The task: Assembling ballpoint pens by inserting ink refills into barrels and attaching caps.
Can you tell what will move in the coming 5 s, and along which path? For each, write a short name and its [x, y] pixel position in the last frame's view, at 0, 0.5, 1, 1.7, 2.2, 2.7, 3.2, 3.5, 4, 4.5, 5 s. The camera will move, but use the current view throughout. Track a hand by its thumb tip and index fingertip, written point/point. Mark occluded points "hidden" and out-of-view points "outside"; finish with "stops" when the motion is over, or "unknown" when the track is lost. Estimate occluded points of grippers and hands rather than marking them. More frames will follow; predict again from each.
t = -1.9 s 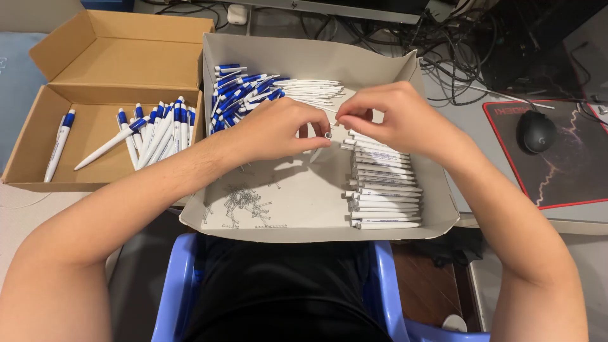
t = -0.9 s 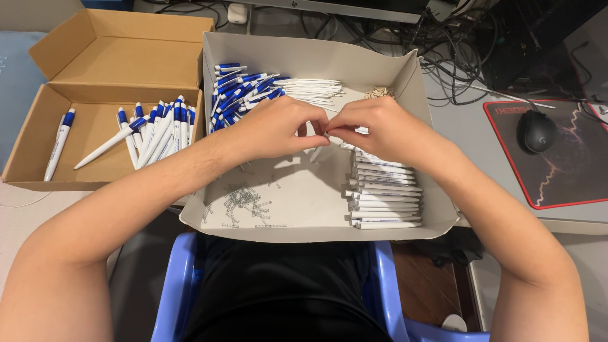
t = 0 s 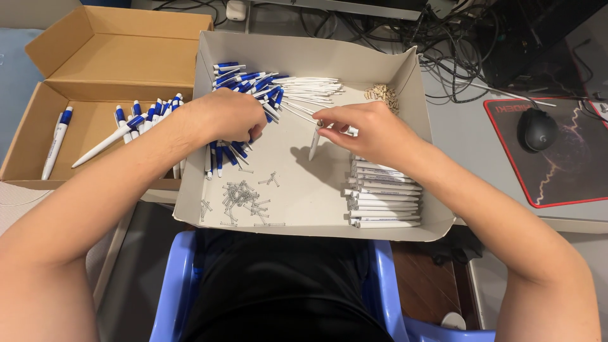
white pen barrel: [314, 143] [328, 147] [331, 126] [350, 132] [351, 150] [347, 145] [341, 153] [341, 146] [342, 156] [343, 161] [343, 165]
blue pen cap with white clicker: hidden [282, 117] [294, 102] [306, 121] [311, 151] [293, 141] [298, 153] [295, 143] [289, 154] [292, 161] [291, 165]
left hand: [239, 137]/[249, 138] [282, 120]/[281, 116] [302, 111]/[298, 105] [313, 128]/[313, 123] [324, 158]/[326, 153] [308, 142]/[310, 140] [311, 158]/[312, 152] [285, 146]/[315, 133] [290, 163]/[295, 157] [289, 168]/[296, 166] [289, 168]/[295, 169]
right hand: [324, 130]/[312, 119] [329, 120]/[318, 110] [330, 116]/[314, 114] [328, 130]/[317, 111] [325, 157]/[338, 141] [363, 155]/[353, 140] [362, 158]/[352, 151] [365, 153]/[354, 146] [361, 155]/[346, 153] [355, 161]/[346, 166] [355, 172]/[348, 158]

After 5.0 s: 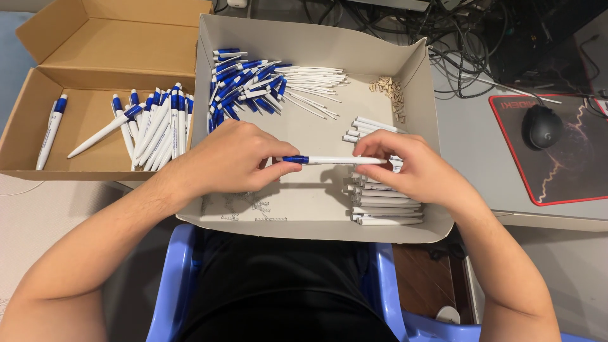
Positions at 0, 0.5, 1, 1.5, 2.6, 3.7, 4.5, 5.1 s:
white pen barrel: [348, 161] [346, 165] [347, 166] [347, 168] [347, 171] stops
right hand: [359, 168]/[353, 154] [362, 158]/[359, 176] [359, 166]/[350, 167] [357, 172]/[350, 171] [356, 177]/[351, 171] [355, 180]/[352, 172] [355, 171]/[350, 182] [354, 177]/[351, 177]

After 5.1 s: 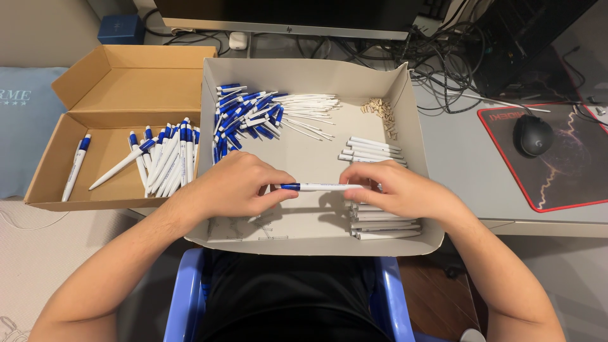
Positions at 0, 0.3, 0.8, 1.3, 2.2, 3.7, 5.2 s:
white pen barrel: [336, 187] [336, 187] [338, 188] [260, 122] hidden hidden hidden
blue pen cap with white clicker: [289, 186] [290, 187] [292, 186] [199, 87] hidden hidden hidden
left hand: [290, 192]/[297, 190] [291, 194]/[297, 190] [295, 192]/[305, 182] [217, 102]/[216, 92] [169, 128]/[166, 119] [290, 131]/[291, 128] [281, 187]/[284, 185]
right hand: [347, 192]/[345, 192] [348, 187]/[346, 195] [351, 186]/[350, 204] [348, 200]/[341, 201] [351, 206]/[346, 213] [351, 208]/[343, 214] [360, 180]/[334, 192]

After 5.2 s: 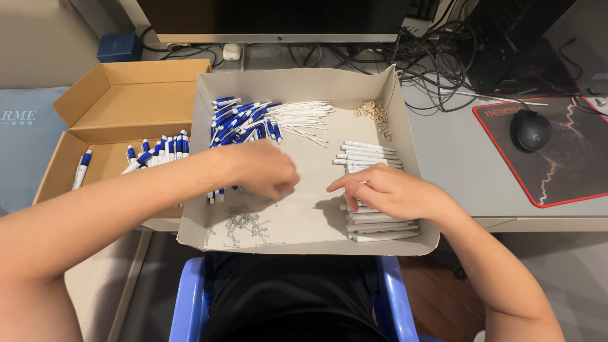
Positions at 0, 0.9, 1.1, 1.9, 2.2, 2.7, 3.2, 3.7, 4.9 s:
thin white ink refill: hidden [359, 192] [358, 204] [361, 203] [353, 183] [351, 200] [357, 213] [354, 206] [362, 167]
small metal spring: hidden [316, 158] [333, 162] [343, 187] [339, 193] [333, 201] [340, 221] [336, 215] [337, 165]
white pen barrel: [368, 144] [368, 144] [368, 144] [368, 144] [368, 144] [368, 144] [370, 146] [362, 99] [301, 165]
left hand: [277, 192]/[279, 190] [313, 158]/[313, 159] [327, 159]/[332, 159] [338, 183]/[339, 184] [335, 166]/[352, 144] [317, 127]/[323, 123] [339, 142]/[346, 142] [349, 95]/[352, 94] [318, 173]/[320, 166]
right hand: [352, 182]/[328, 194] [347, 183]/[359, 210] [341, 196]/[360, 218] [340, 198]/[353, 218] [346, 167]/[363, 195] [349, 200]/[340, 205] [351, 215]/[352, 229] [348, 212]/[336, 218] [351, 169]/[347, 163]

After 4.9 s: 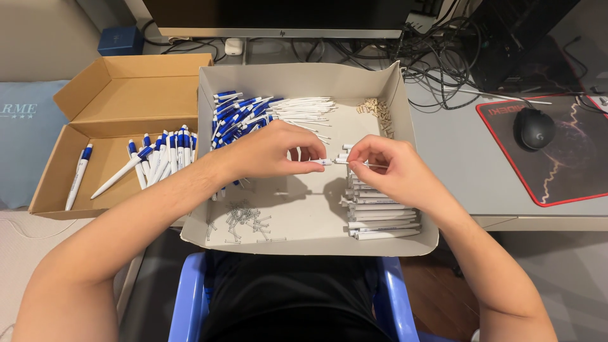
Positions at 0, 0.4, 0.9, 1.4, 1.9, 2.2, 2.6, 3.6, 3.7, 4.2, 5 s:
thin white ink refill: [366, 164] [361, 169] [346, 165] hidden hidden hidden hidden hidden hidden hidden hidden
white pen barrel: [306, 161] [308, 170] [308, 170] [298, 178] [297, 175] [298, 170] [300, 169] [298, 168] [299, 171] [299, 173] [298, 175]
small beige plastic pen insert: hidden hidden hidden hidden hidden hidden hidden [318, 132] [317, 141] [312, 152] [309, 157]
left hand: [321, 170]/[323, 162] [322, 179]/[326, 171] [322, 177]/[326, 169] [318, 166]/[331, 157] [315, 165]/[319, 157] [310, 164]/[315, 153] [305, 164]/[306, 152] [303, 161]/[304, 161] [304, 164]/[306, 164] stops
right hand: [354, 166]/[350, 160] [349, 171]/[341, 171] [352, 167]/[337, 156] [350, 162]/[337, 146] [346, 165]/[337, 160] [365, 124]/[358, 119] [388, 125]/[387, 124] [330, 132]/[317, 134] [325, 140]/[312, 138] [320, 148]/[309, 150] [317, 151]/[308, 155]

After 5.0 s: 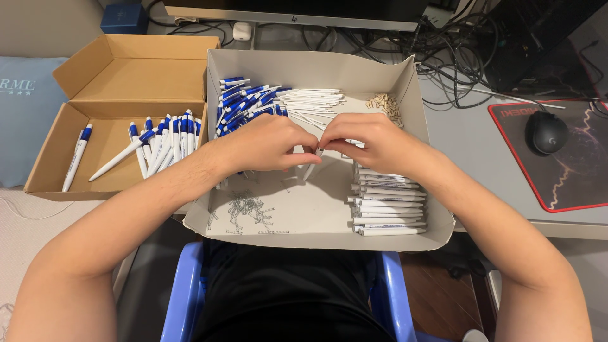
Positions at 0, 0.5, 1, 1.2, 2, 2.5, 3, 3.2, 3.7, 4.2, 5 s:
white pen barrel: [312, 166] [312, 166] [311, 167] [311, 166] [313, 166] [315, 164] [313, 164] [314, 165] [330, 160] [333, 161] [355, 138]
blue pen cap with white clicker: hidden hidden hidden hidden hidden [259, 136] [264, 132] [286, 114] [309, 112] [313, 127] [311, 123]
left hand: [315, 158]/[317, 158] [315, 159]/[318, 158] [314, 159]/[320, 159] [314, 159]/[319, 159] [231, 148]/[241, 148] [247, 138]/[255, 132] [256, 132]/[263, 126] [280, 114]/[281, 114] [306, 112]/[308, 111] [312, 126]/[310, 125] [310, 133]/[311, 122]
right hand: [327, 144]/[318, 147] [327, 143]/[317, 148] [328, 146]/[319, 151] [329, 147]/[321, 152] [326, 149]/[317, 153] [327, 150]/[319, 150] [324, 153]/[314, 146] [321, 159]/[321, 150] [326, 146]/[334, 127] [327, 148]/[332, 129] [332, 134]/[344, 114]

